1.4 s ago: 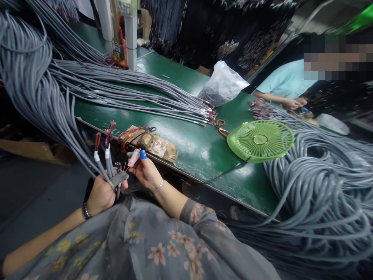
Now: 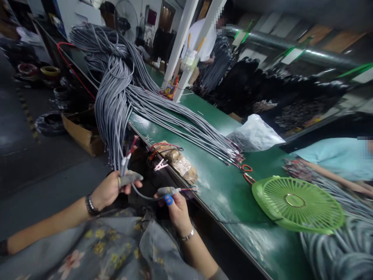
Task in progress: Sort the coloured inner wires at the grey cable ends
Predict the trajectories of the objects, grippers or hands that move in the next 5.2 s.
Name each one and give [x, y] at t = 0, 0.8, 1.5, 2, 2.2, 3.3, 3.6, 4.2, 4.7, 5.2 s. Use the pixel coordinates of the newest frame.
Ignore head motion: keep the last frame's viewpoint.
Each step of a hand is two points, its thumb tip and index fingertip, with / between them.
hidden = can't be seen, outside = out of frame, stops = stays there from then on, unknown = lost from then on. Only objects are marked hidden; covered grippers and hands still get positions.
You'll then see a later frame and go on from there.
bunch of grey cable ends with coloured wires: [125, 173] [141, 171] [143, 177] [138, 173] [139, 173] [137, 171] [139, 175] [135, 173] [137, 173] [134, 171]
left hand: [139, 176]/[140, 182] [157, 184]/[148, 181] [155, 193]/[146, 189] [153, 180]/[142, 182] [155, 184]/[143, 186] [152, 182]/[143, 183] [152, 188]/[140, 183] [150, 182]/[142, 185] [151, 182]/[143, 184] [150, 180]/[141, 182]
right hand: [164, 194]/[155, 194] [138, 195]/[138, 200] [146, 180]/[149, 182] [148, 176]/[152, 182] [148, 176]/[150, 180] [153, 170]/[150, 177] [143, 173]/[148, 178] stops

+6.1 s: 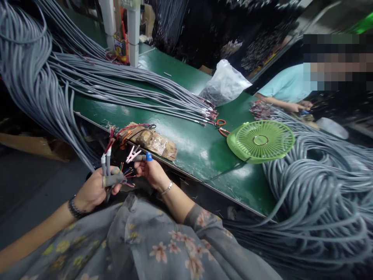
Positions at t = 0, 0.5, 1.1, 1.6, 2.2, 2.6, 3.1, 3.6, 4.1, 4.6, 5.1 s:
bunch of grey cable ends with coloured wires: [107, 168] [113, 160] [113, 165] [110, 163] [108, 167] [105, 169] [107, 166] [103, 168] [106, 164] [108, 165] [104, 169]
left hand: [127, 179]/[119, 182] [129, 170]/[123, 176] [126, 174]/[121, 181] [127, 170]/[122, 176] [130, 174]/[122, 180] [129, 174]/[121, 180] [131, 170]/[121, 179] [127, 175]/[121, 181] [129, 170]/[122, 175] [131, 171]/[123, 178] [128, 173]/[123, 178]
right hand: [142, 149]/[135, 163] [138, 142]/[128, 156] [138, 140]/[129, 155] [136, 144]/[126, 154] [139, 139]/[129, 153] [135, 142]/[130, 153] [134, 142]/[130, 152] [133, 145]/[130, 153] [132, 145]/[130, 154] [135, 143]/[128, 154] [134, 144]/[131, 155]

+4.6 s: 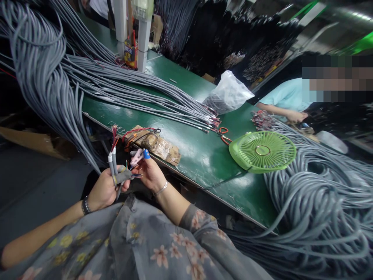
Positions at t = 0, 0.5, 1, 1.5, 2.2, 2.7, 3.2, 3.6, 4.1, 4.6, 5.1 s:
bunch of grey cable ends with coloured wires: [113, 166] [109, 169] [110, 171] [115, 178] [109, 172] [113, 162] [114, 168] [111, 166] [115, 164] [109, 167] [113, 167]
left hand: [136, 173]/[126, 180] [133, 175]/[126, 180] [134, 176]/[126, 180] [131, 185]/[125, 189] [132, 178]/[124, 183] [134, 170]/[127, 176] [136, 176]/[127, 183] [134, 174]/[126, 180] [135, 172]/[127, 178] [134, 174]/[125, 179] [135, 175]/[127, 176]
right hand: [139, 146]/[132, 155] [139, 147]/[135, 157] [143, 145]/[134, 157] [125, 179]/[131, 176] [135, 161]/[134, 170] [140, 147]/[135, 159] [142, 143]/[132, 156] [139, 148]/[133, 158] [142, 141]/[132, 154] [139, 149]/[132, 158] [138, 148]/[133, 157]

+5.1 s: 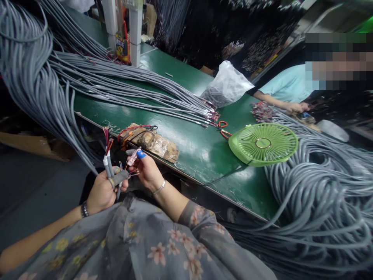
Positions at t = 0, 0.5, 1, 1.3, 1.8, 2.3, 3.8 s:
bunch of grey cable ends with coloured wires: [109, 168] [106, 172] [111, 175] [118, 181] [118, 175] [112, 173] [103, 173]
left hand: [132, 175]/[124, 176] [131, 178]/[123, 181] [133, 179]/[124, 182] [132, 194]/[124, 198] [134, 189]/[127, 188] [133, 183]/[120, 185] [125, 178]/[117, 178]
right hand: [135, 147]/[130, 156] [138, 146]/[130, 161] [127, 173]/[132, 175] [118, 184]/[127, 180] [120, 179]/[130, 177] [126, 177]/[128, 175] unknown

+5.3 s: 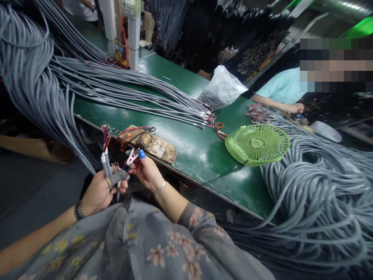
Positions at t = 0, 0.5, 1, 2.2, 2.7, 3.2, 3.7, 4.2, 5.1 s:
bunch of grey cable ends with coloured wires: [107, 166] [110, 167] [105, 171] [101, 170] [106, 169] [101, 168] [105, 167] [96, 167] [101, 171]
left hand: [130, 174]/[123, 176] [132, 173]/[124, 177] [128, 176]/[122, 178] [125, 173]/[120, 174] [127, 173]/[122, 175] [123, 172]/[119, 173] [125, 172]/[120, 173] [119, 170]/[115, 171] [124, 174]/[117, 174]

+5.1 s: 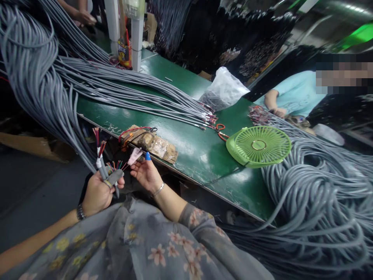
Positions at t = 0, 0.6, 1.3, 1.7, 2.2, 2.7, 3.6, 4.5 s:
bunch of grey cable ends with coloured wires: [103, 170] [130, 182] [151, 188] [151, 192] [83, 190] [114, 184] [116, 182] [124, 182]
left hand: [125, 173]/[119, 174] [142, 189]/[141, 191] [162, 192]/[159, 190] [162, 197]/[160, 195] [109, 183]/[103, 196] [127, 185]/[134, 185] [132, 189]/[126, 192] [140, 190]/[132, 192]
right hand: [142, 149]/[136, 160] [143, 173]/[141, 175] [159, 189]/[149, 185] [164, 189]/[151, 190] [141, 195]/[134, 195] [122, 200]/[122, 202] [121, 180]/[128, 180] [126, 180]/[133, 181]

